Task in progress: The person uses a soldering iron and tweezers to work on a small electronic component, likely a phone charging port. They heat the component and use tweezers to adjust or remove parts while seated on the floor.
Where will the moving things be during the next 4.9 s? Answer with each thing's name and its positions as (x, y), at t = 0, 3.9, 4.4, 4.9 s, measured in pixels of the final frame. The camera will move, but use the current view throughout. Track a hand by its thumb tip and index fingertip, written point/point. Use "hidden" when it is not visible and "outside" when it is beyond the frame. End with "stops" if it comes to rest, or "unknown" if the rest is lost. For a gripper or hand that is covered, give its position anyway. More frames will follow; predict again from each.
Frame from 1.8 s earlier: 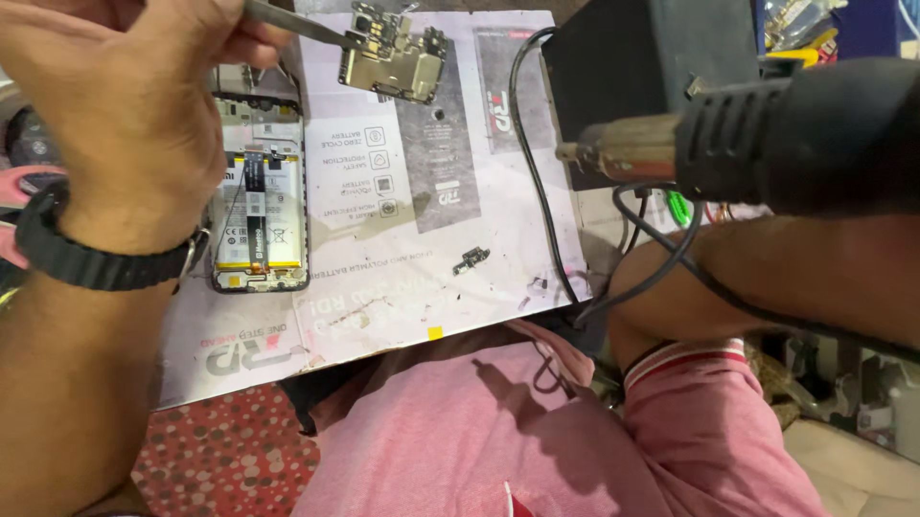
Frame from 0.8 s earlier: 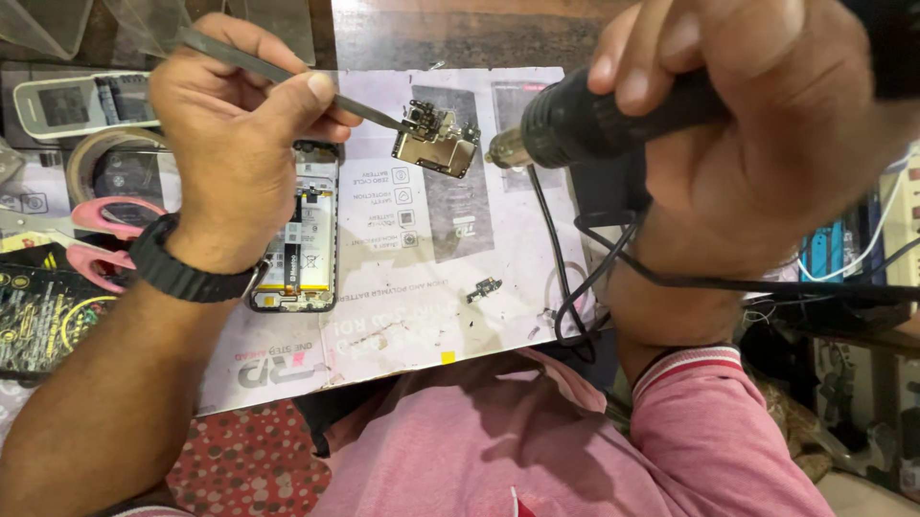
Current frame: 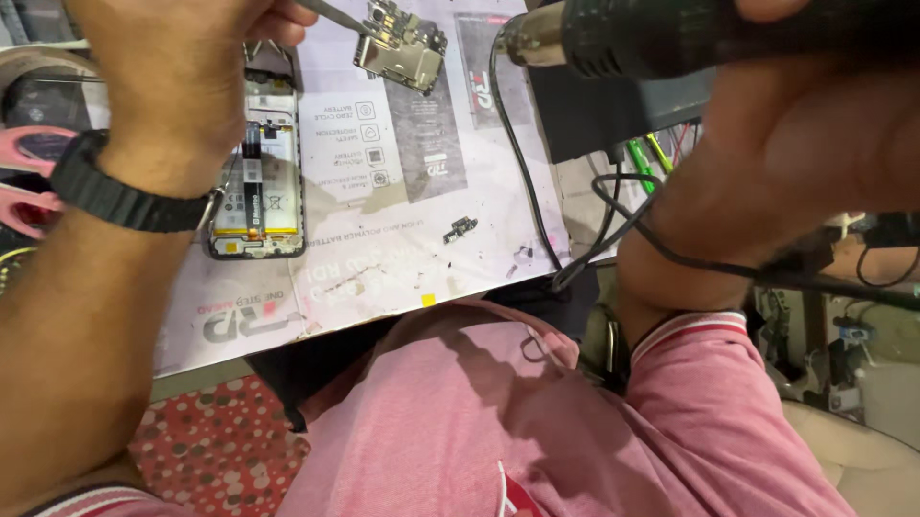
black hot air gun: (690, 29) outside outside (623, 1)
right hand: (827, 7)/outside outside unknown

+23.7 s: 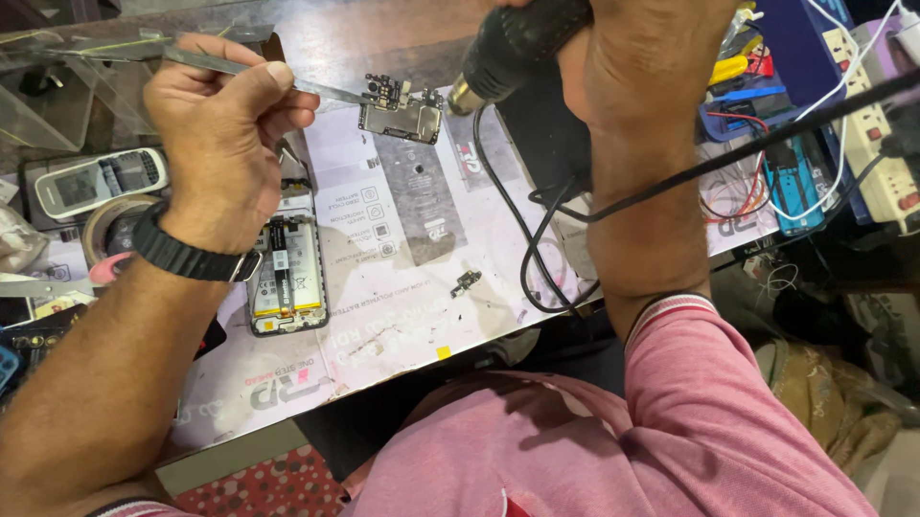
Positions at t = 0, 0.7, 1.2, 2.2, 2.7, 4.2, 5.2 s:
black hot air gun: (539, 32) (521, 66) (527, 25) (516, 50) (542, 23) (564, 113) (555, 72)
metal tweezers: (266, 78) (269, 79) (272, 82) (282, 84) (286, 89) stops
phone circuit board: (401, 112) (401, 114) (402, 117) (408, 130) (415, 132) (419, 145) (411, 131)
left hand: (277, 66)/(260, 65) (281, 64)/(261, 64) (283, 65)/(266, 67) (294, 72)/(278, 71) (303, 81)/(284, 78) (313, 86)/(296, 89) (308, 81)/(291, 85)
right hand: outside outside/(534, 11) outside outside/(499, 32) outside (787, 175)/(676, 86) (685, 66)/(583, 43)

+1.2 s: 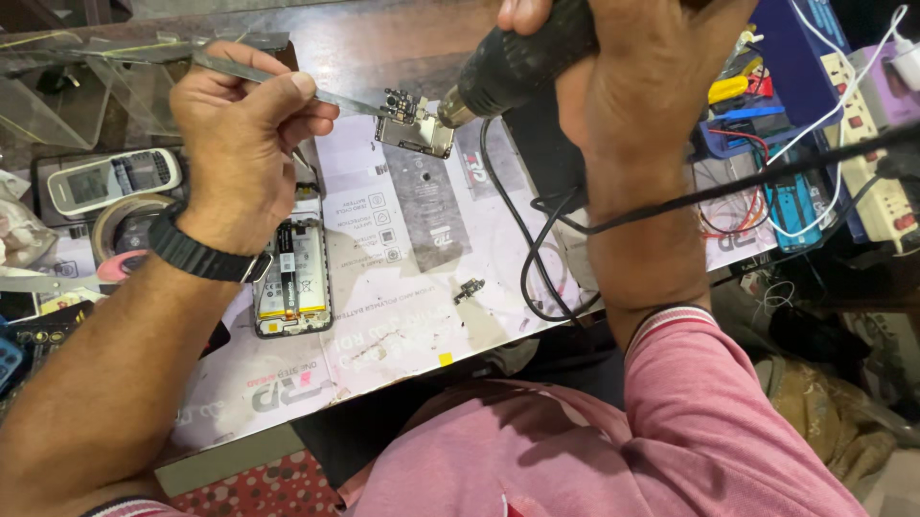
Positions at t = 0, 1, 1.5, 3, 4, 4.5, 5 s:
black hot air gun: (546, 43) (538, 67) (563, 42) (581, 128) (574, 89) (564, 73) (586, 39)
metal tweezers: (290, 86) (300, 89) (304, 94) (311, 98) stops
phone circuit board: (415, 125) (421, 138) (428, 140) (431, 152) (423, 139) (429, 141) (429, 144)
left hand: (302, 71)/(286, 72) (312, 78)/(297, 76) (321, 86)/(303, 83) (331, 91)/(313, 94) stops
right hand: outside (563, 19)/(521, 49) outside/(580, 9) (796, 195)/(691, 107) (702, 89)/(601, 63) (640, 49)/(578, 50) outside

